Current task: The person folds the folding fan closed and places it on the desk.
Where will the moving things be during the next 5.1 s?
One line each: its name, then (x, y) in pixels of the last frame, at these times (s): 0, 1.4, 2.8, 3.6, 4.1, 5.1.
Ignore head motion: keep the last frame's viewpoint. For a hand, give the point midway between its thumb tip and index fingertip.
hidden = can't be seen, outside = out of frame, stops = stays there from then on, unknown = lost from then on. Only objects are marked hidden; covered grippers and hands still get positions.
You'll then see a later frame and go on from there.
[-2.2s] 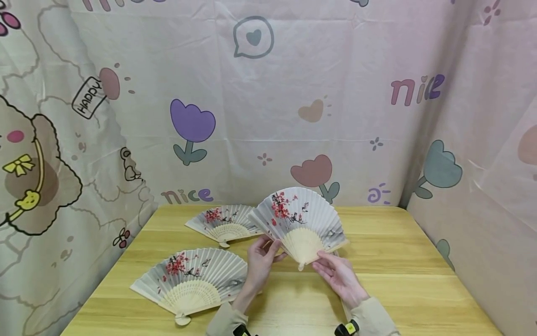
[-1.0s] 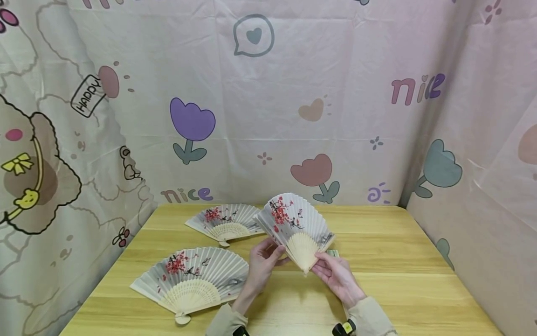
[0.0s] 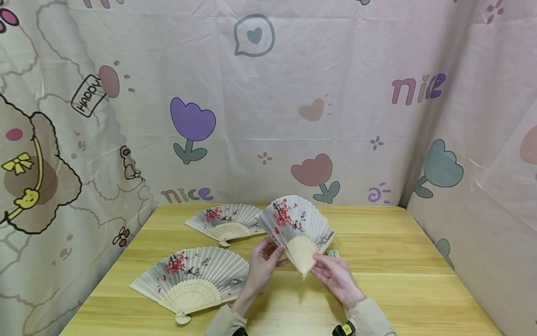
white folding fan with red blossoms: (298, 231) (296, 238) (298, 240) (295, 238) stops
right hand: (310, 260) (307, 262) (308, 261) (300, 270) (299, 271) (297, 274)

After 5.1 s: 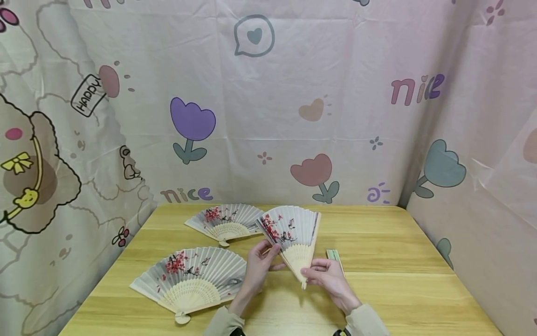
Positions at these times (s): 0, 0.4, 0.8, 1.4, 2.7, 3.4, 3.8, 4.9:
right hand: (297, 274) (297, 274) (298, 271) (299, 270) (298, 271) (294, 286) stops

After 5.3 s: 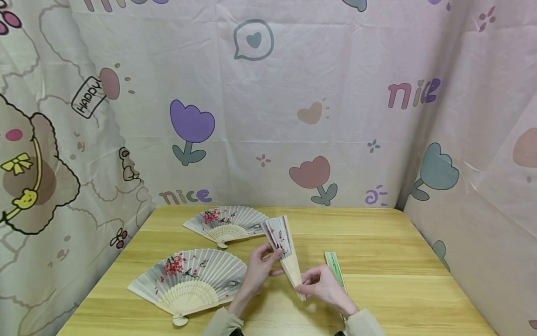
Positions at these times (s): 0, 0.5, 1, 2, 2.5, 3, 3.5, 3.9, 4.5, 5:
white folding fan with red blossoms: (285, 252) (285, 253) (285, 255) (284, 257) (285, 260) (285, 261) (285, 262) (285, 263) (287, 266) (297, 265)
left hand: (277, 252) (277, 253) (277, 252) (274, 249) (272, 244) (271, 244) (270, 245) (271, 246) (274, 248) (281, 242)
right hand: (293, 292) (292, 293) (292, 296) (292, 299) (292, 301) (292, 302) (292, 301) (293, 301) (296, 301) (305, 295)

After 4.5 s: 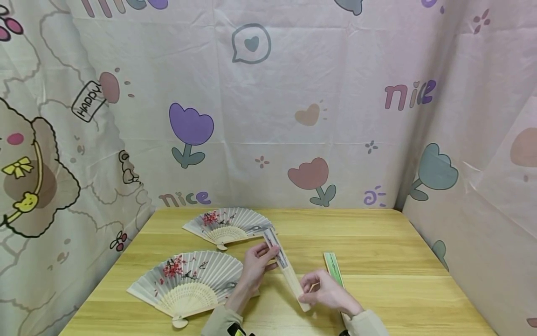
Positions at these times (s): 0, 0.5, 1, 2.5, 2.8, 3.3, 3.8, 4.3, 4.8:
white folding fan with red blossoms: (286, 267) (296, 266) (307, 268) (316, 285) stops
left hand: (273, 249) (280, 243) (295, 244) (304, 259) (305, 261) (305, 262) (303, 259) (297, 250) (261, 242)
right hand: (295, 302) (304, 296) (311, 297) (319, 309) (320, 310) (322, 310) (321, 303) (308, 288) (287, 279)

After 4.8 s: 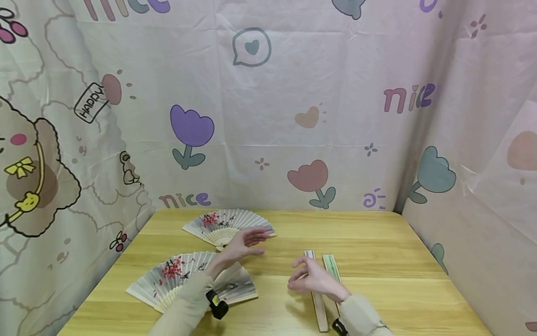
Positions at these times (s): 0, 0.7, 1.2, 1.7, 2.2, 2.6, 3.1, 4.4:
left hand: (260, 243) (202, 245) (157, 265) (144, 280) (139, 284) (139, 285) (136, 285) (122, 267)
right hand: (286, 281) (252, 277) (241, 282) (241, 286) (242, 288) (242, 289) (241, 291) (242, 282)

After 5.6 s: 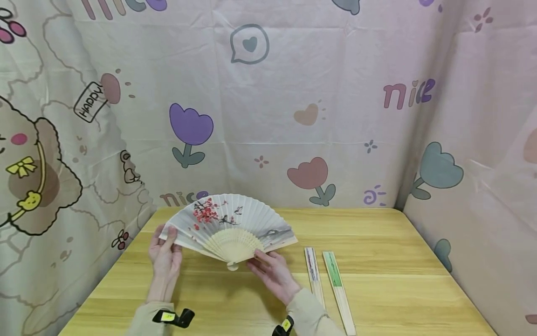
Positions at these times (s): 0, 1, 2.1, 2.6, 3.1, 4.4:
white folding fan with red blossoms: (229, 229) (270, 217) (277, 220) stops
left hand: (160, 229) (230, 233) (241, 231) stops
right hand: (250, 254) (275, 244) (281, 245) (282, 247) (283, 247) (293, 247)

